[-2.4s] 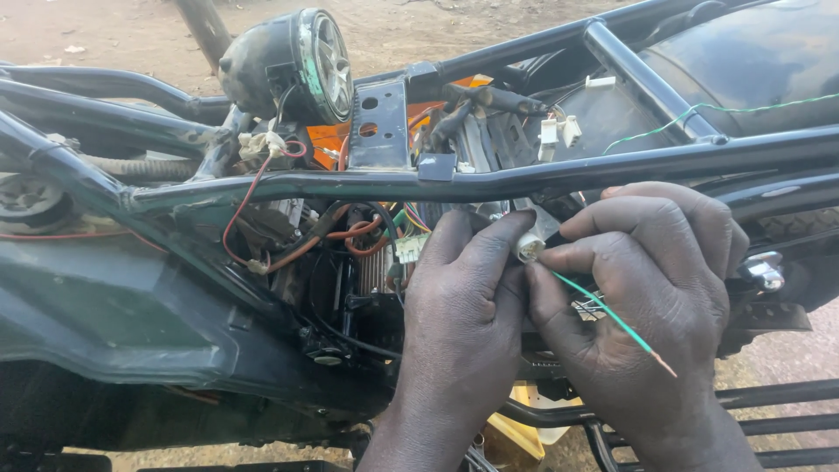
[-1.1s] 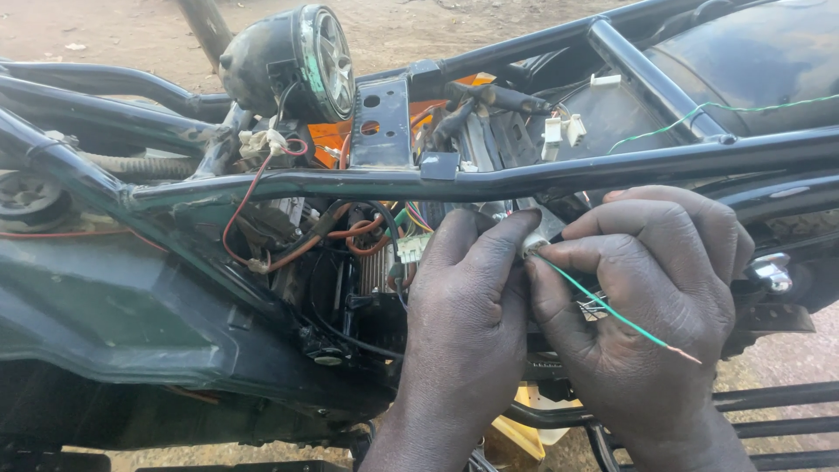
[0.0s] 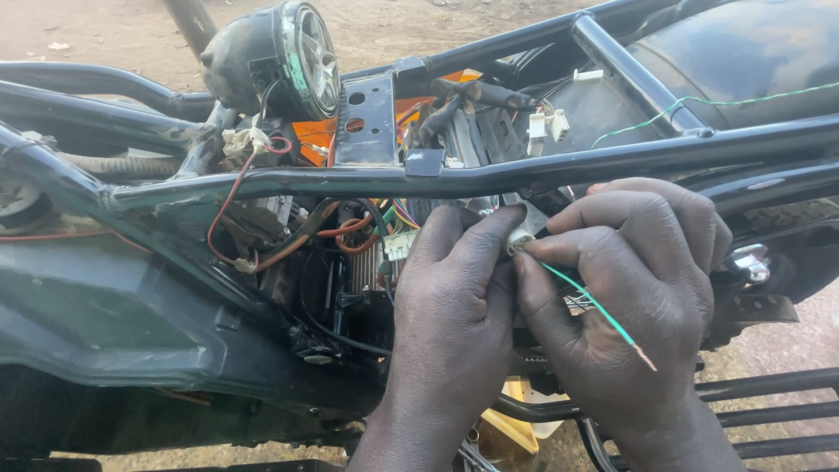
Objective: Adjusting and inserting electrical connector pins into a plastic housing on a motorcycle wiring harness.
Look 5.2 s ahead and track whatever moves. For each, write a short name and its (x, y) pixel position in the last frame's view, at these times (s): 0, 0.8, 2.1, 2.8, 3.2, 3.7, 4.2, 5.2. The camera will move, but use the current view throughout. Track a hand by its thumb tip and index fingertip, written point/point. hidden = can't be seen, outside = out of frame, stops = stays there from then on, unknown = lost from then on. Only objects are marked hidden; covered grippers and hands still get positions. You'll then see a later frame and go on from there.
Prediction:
short green wire with stripped ends: (594, 303) (589, 316) (585, 320) (613, 308) (602, 304) stops
right hand: (523, 239)/(534, 258) (515, 247)/(529, 246) (524, 244)/(531, 253) (549, 244)/(557, 264) (543, 241)/(553, 258) (538, 238)/(541, 254) stops

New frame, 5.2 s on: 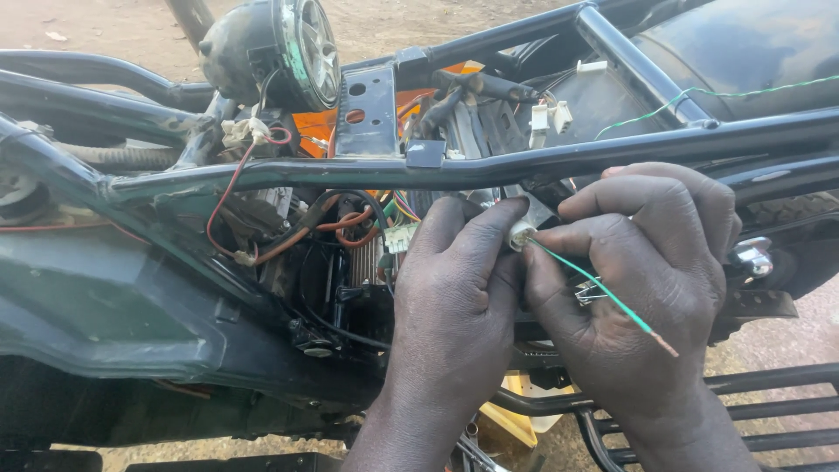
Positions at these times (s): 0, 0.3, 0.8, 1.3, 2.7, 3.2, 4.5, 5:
short green wire with stripped ends: (604, 290) (597, 301) (604, 296) (616, 304) (603, 299) (598, 301) hidden hidden
white plastic connector housing: (520, 235) (522, 235) (521, 236) (524, 234) (522, 235) (520, 236) (495, 234) (497, 236)
left hand: (516, 247)/(521, 199) (509, 249)/(522, 199) (517, 246)/(521, 200) (517, 248)/(523, 200) (514, 248)/(523, 201) (513, 245)/(521, 199) (478, 250)/(512, 211) (490, 245)/(514, 212)
right hand: (534, 228)/(540, 245) (531, 234)/(540, 229) (538, 229)/(538, 244) (545, 243)/(550, 262) (533, 236)/(542, 252) (528, 236)/(532, 251) unknown

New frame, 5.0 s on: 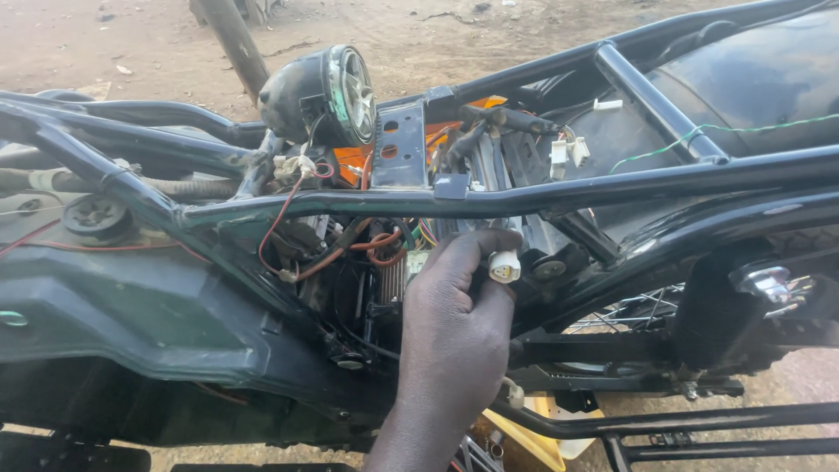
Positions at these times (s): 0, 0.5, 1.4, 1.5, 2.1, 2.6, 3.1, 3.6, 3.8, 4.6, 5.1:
short green wire with stripped ends: hidden hidden (813, 242) (818, 237) (815, 238) (795, 245) (694, 130) (655, 138) (643, 143) (635, 140) (625, 147)
pair of small white connectors: (569, 152) (569, 152) (569, 152) (569, 152) (569, 152) (533, 135) (522, 143) stops
left hand: (499, 274)/(522, 244) (520, 276)/(525, 259) (510, 292)/(513, 242) (529, 294)/(502, 236) (572, 147)/(597, 138) (540, 137)/(568, 135) (532, 153)/(550, 139) stops

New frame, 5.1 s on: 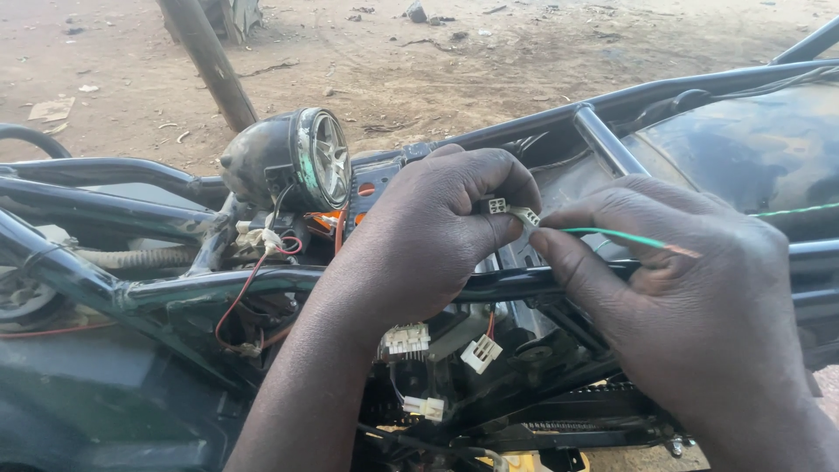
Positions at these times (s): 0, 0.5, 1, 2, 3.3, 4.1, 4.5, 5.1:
short green wire with stripped ends: (619, 235) (640, 231) (629, 233) (627, 240) (618, 250) (628, 254) (623, 249) (632, 252)
right hand: (541, 227)/(549, 227) (559, 225)/(551, 206) (552, 213)/(554, 199) (546, 232)/(546, 209) (545, 225)/(544, 212) (547, 217)/(543, 198) (549, 221)/(543, 210) (545, 227)/(545, 218)

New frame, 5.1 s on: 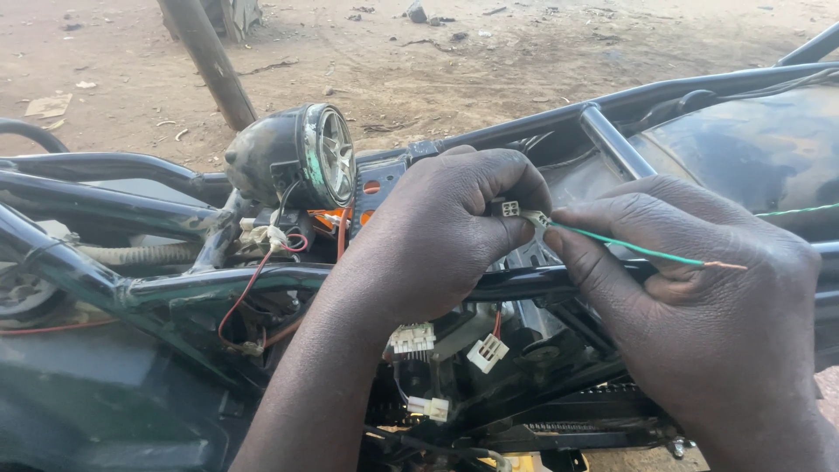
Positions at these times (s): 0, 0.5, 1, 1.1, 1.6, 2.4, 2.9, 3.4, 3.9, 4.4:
short green wire with stripped ends: (645, 250) (655, 265) (640, 263) (634, 262) (630, 263) (618, 256) (624, 257) (648, 252) (650, 254) (636, 260)
pair of small white connectors: (524, 214) (529, 219) (534, 220) (535, 219) (532, 223) (533, 225) (529, 221) (536, 228) stops
right hand: (556, 225)/(556, 215) (574, 210)/(570, 222) (562, 222)/(553, 203) (559, 223)/(549, 207) (557, 223)/(545, 216) (556, 225)/(557, 229) (552, 223)/(550, 220) (566, 223)/(563, 220) stops

